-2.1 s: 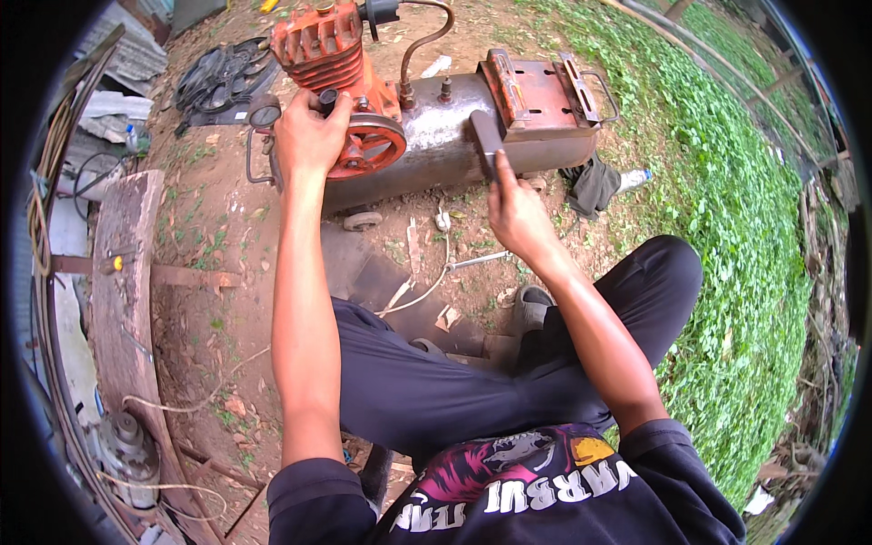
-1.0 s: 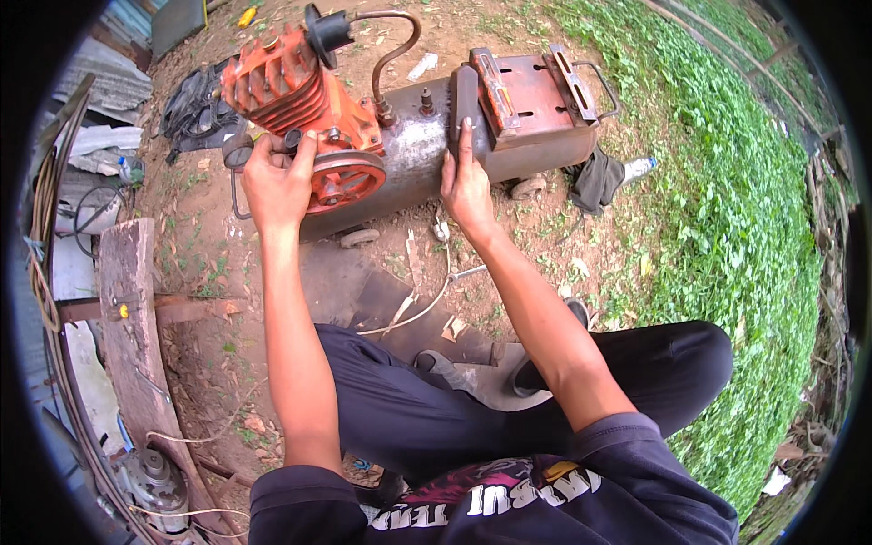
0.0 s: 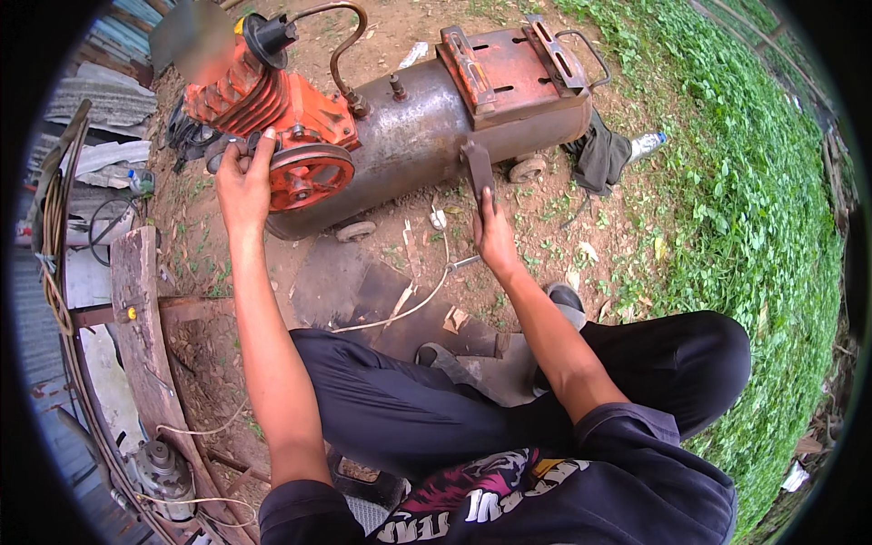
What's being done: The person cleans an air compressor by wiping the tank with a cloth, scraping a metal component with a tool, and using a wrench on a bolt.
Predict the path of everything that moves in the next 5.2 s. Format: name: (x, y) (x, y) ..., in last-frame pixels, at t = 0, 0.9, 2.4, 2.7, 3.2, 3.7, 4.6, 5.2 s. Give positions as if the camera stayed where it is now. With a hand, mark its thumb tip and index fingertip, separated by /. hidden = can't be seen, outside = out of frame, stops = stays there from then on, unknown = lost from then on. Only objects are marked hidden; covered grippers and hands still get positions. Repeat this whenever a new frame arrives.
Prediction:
wire brush: (480, 174) (527, 201) (542, 212) stops
dark green cloth: (599, 154) (599, 154) (648, 94) (451, 114) (424, 150) (419, 150) (503, 151) (635, 216)
right hand: (471, 213)/(482, 181) (529, 235)/(544, 213) (681, 125)/(681, 120) (428, 149)/(443, 116) (376, 185)/(387, 148) (383, 187)/(388, 152) (522, 164)/(486, 154) (630, 198)/(609, 193)

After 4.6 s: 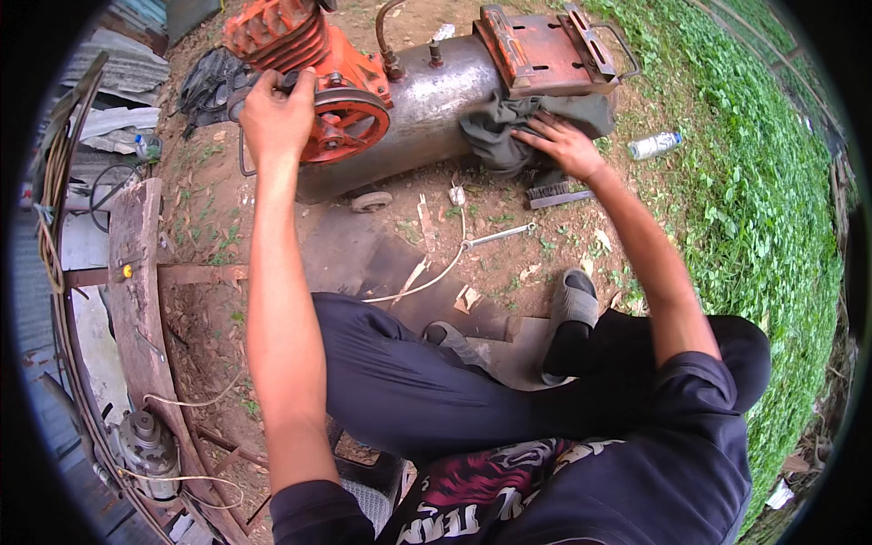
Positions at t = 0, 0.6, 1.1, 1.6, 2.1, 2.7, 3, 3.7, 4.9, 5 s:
dark green cloth: (529, 131) (653, 210) (602, 220) stops
clear plastic bottle with blue cap: (654, 144) (654, 144) (654, 144) (658, 142) (661, 131) (658, 158) (649, 200) (677, 78) outside outside
left hand: (307, 70)/(287, 97) (302, 73)/(284, 97) (280, 84)/(261, 102) (497, 124)/(456, 96) (556, 165)/(538, 140) (538, 159)/(524, 134) (524, 181)/(509, 154) (507, 163)/(485, 143) (642, 202)/(602, 176) (664, 193)/(630, 172)
right hand: (547, 144)/(513, 130) (649, 190)/(628, 183) (601, 201)/(596, 190) (632, 147)/(629, 130) (621, 153)/(616, 143) (605, 197)/(599, 166) (601, 202)/(600, 186) (686, 53)/(666, 60) outside outside

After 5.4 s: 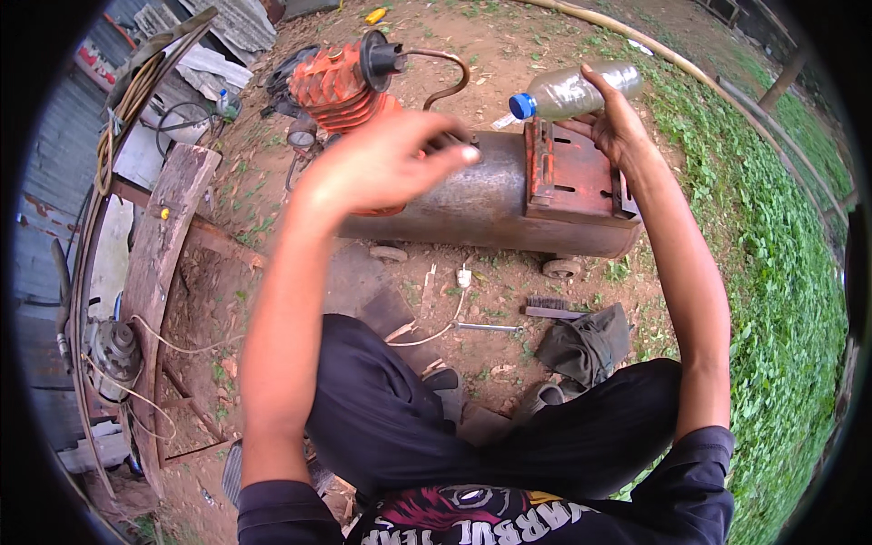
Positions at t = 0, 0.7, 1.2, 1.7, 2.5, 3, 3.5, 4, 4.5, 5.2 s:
clear plastic bottle with blue cap: (575, 91) (541, 87) (558, 51) outside outside (224, 2) (235, 16) outside (519, 277) (515, 270)
left hand: (471, 160)/(458, 147) (304, 74)/(287, 83) (339, 72)/(309, 75) (275, 84)/(299, 89) (266, 147)/(273, 153) (252, 146)/(265, 148) (240, 163)/(254, 164) (293, 153)/(302, 150) (464, 241)/(455, 227) (501, 273)/(499, 250)
right hand: (579, 67)/(574, 80) (552, 66)/(548, 80) (577, 30)/(560, 41) outside (253, 25)/outside (269, 35)/outside (260, 47)/outside outside/(534, 3) (541, 267)/(519, 260) (563, 295)/(558, 295)

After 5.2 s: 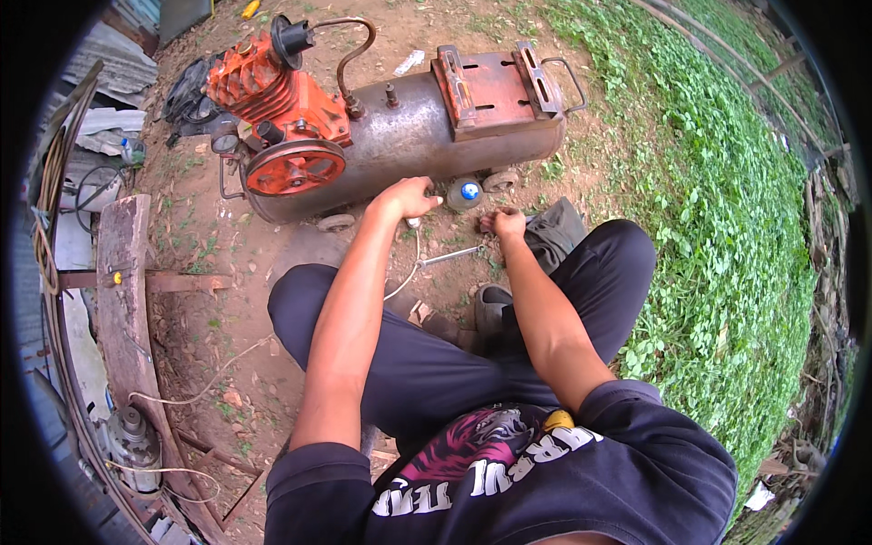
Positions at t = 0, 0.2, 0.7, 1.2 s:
left hand: (444, 203)/(434, 184) (440, 232)/(434, 190) (431, 214)/(424, 184) (411, 215)/(404, 199)
right hand: (505, 207)/(501, 209) (515, 220)/(518, 210) (517, 231)/(521, 216) (505, 226)/(508, 213)

